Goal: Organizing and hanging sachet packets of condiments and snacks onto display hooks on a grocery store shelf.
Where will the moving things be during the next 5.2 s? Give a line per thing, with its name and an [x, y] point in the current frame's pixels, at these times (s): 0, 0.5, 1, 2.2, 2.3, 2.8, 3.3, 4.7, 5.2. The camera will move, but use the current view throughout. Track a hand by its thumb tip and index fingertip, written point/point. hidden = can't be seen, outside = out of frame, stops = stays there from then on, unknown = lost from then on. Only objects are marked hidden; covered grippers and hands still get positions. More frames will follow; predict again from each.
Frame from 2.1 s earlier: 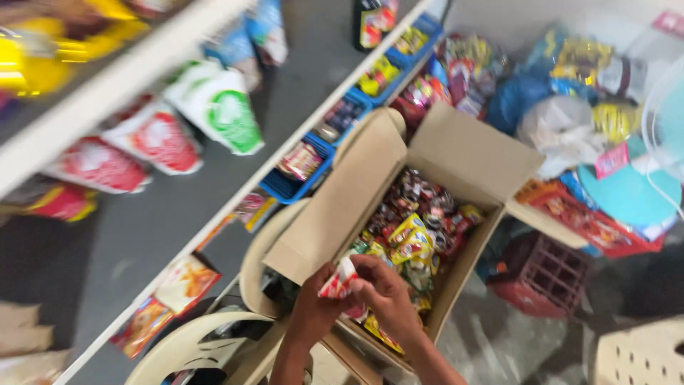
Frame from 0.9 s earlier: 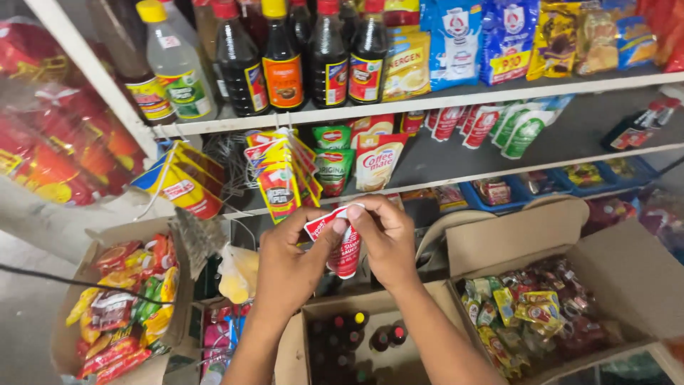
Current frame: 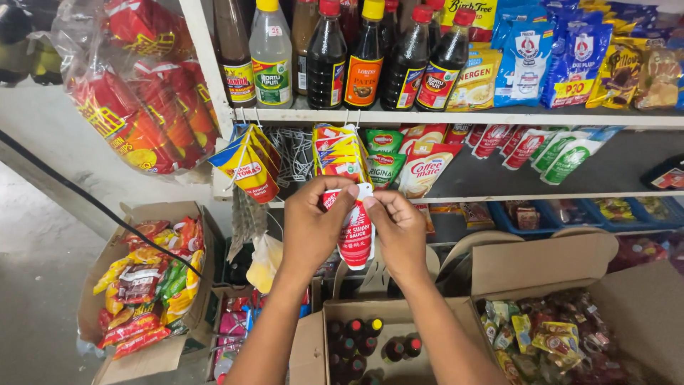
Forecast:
red and white soy sauce pouch: [354, 229] [353, 226] [352, 220] [355, 208] stops
left hand: [353, 192]/[352, 186] [348, 186]/[347, 181] [344, 175]/[343, 172] [335, 240]/[317, 220] [337, 257]/[324, 248] [421, 326]/[415, 313] [588, 383]/[580, 365] [523, 359]/[512, 341] [510, 366]/[502, 357]
right hand: [369, 202]/[366, 198] [365, 200]/[363, 198] [360, 188]/[358, 185] [372, 273]/[373, 267] [376, 294]/[376, 286] [446, 338]/[446, 331] outside [555, 383]/outside [575, 348]/[566, 343]

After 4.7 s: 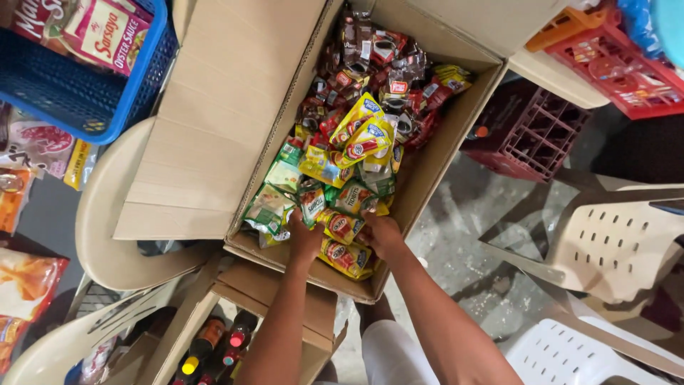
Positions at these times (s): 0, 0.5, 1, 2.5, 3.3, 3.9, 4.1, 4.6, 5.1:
red and yellow Datu Puti pouch: hidden hidden [333, 226] [253, 365] outside outside outside hidden outside
left hand: [321, 222]/[299, 208] [322, 230]/[311, 222] [326, 252]/[325, 243] outside outside unknown
right hand: [363, 211]/[362, 216] [345, 169]/[334, 169] [339, 222]/[353, 208] outside outside unknown

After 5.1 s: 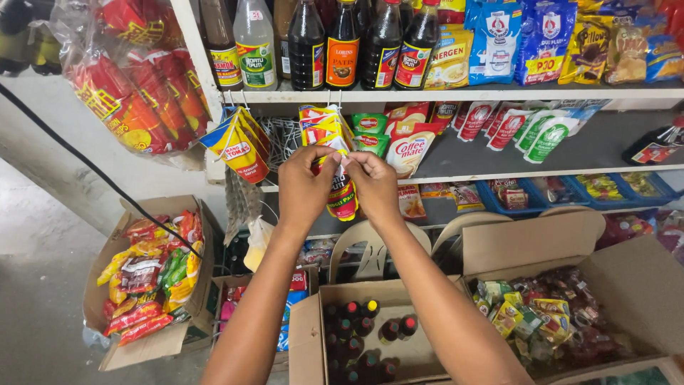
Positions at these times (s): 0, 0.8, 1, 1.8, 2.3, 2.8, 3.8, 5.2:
red and yellow Datu Puti pouch: [339, 186] [338, 184] [337, 186] [314, 185] stops
left hand: [336, 156]/[332, 153] [322, 168]/[310, 152] [322, 181]/[312, 165] [406, 293]/[401, 285] [544, 302]/[541, 291] [607, 318]/[606, 310] [556, 320]/[548, 299] [531, 329]/[529, 325]
right hand: [347, 161]/[344, 157] [358, 162]/[357, 158] [364, 169]/[363, 165] [460, 308]/[457, 299] [568, 317]/[564, 314] [608, 328]/[603, 328] [552, 321]/[561, 322] [530, 344]/[536, 351]

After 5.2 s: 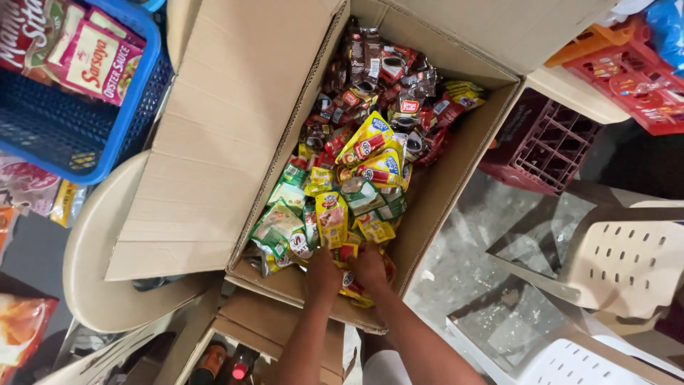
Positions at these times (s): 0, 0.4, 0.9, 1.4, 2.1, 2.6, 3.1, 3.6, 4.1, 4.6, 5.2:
red and yellow Datu Puti pouch: [347, 253] [360, 258] [338, 296] outside hidden hidden hidden hidden hidden hidden hidden
left hand: [332, 261]/[329, 252] [322, 258]/[318, 257] [329, 292]/[329, 278] outside unknown
right hand: [348, 258]/[359, 253] [371, 264]/[371, 260] [361, 336]/[356, 317] outside unknown

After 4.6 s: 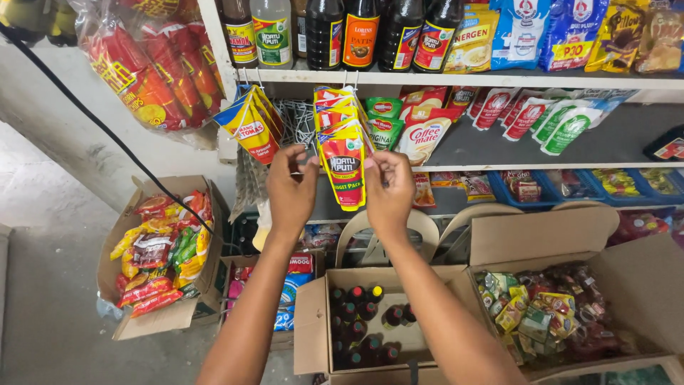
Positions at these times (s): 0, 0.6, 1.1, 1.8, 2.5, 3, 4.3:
white wire display hook: hidden hidden hidden [301, 155] [309, 173] [308, 195] [436, 251]
white wire display hook: hidden hidden hidden [291, 160] [293, 178] [295, 198] [415, 268]
left hand: [315, 159]/[302, 149] [302, 169]/[295, 155] [310, 157]/[302, 141] [304, 184]/[304, 176] [299, 199]/[273, 180] [296, 222]/[290, 207] [439, 285]/[440, 239]
right hand: [367, 162]/[372, 158] [304, 165]/[305, 155] [302, 154]/[306, 144] [306, 176]/[313, 162] [307, 189]/[309, 180] [312, 209]/[307, 199] [453, 218]/[437, 232]

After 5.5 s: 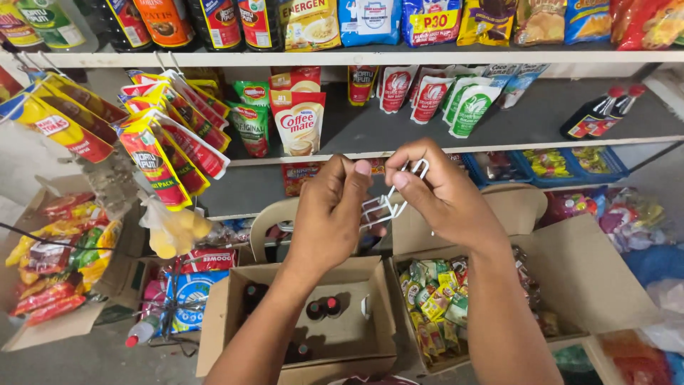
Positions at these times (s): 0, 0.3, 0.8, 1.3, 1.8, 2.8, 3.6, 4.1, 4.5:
white wire display hook: [398, 195] [395, 197] [295, 192] [300, 103] [285, 79] [282, 79] [288, 82] [282, 81] [282, 81]
white wire display hook: [372, 214] [375, 212] [322, 179] [279, 153] [276, 159] [277, 163] [274, 164] [274, 183] [339, 206]
left hand: [366, 166]/[366, 190] [368, 176]/[360, 183] [298, 148]/[300, 137] [283, 65]/[273, 74] [269, 84]/[285, 103] [269, 95]/[286, 112] [267, 99]/[287, 126] [262, 140]/[267, 139] [318, 162]/[327, 141]
right hand: [398, 173]/[394, 166] [389, 193]/[388, 177] [320, 132]/[306, 140] [304, 94]/[293, 85] [280, 60]/[284, 68] [284, 69]/[285, 69] [296, 71]/[298, 68] [298, 122]/[296, 120] [330, 186]/[333, 173]

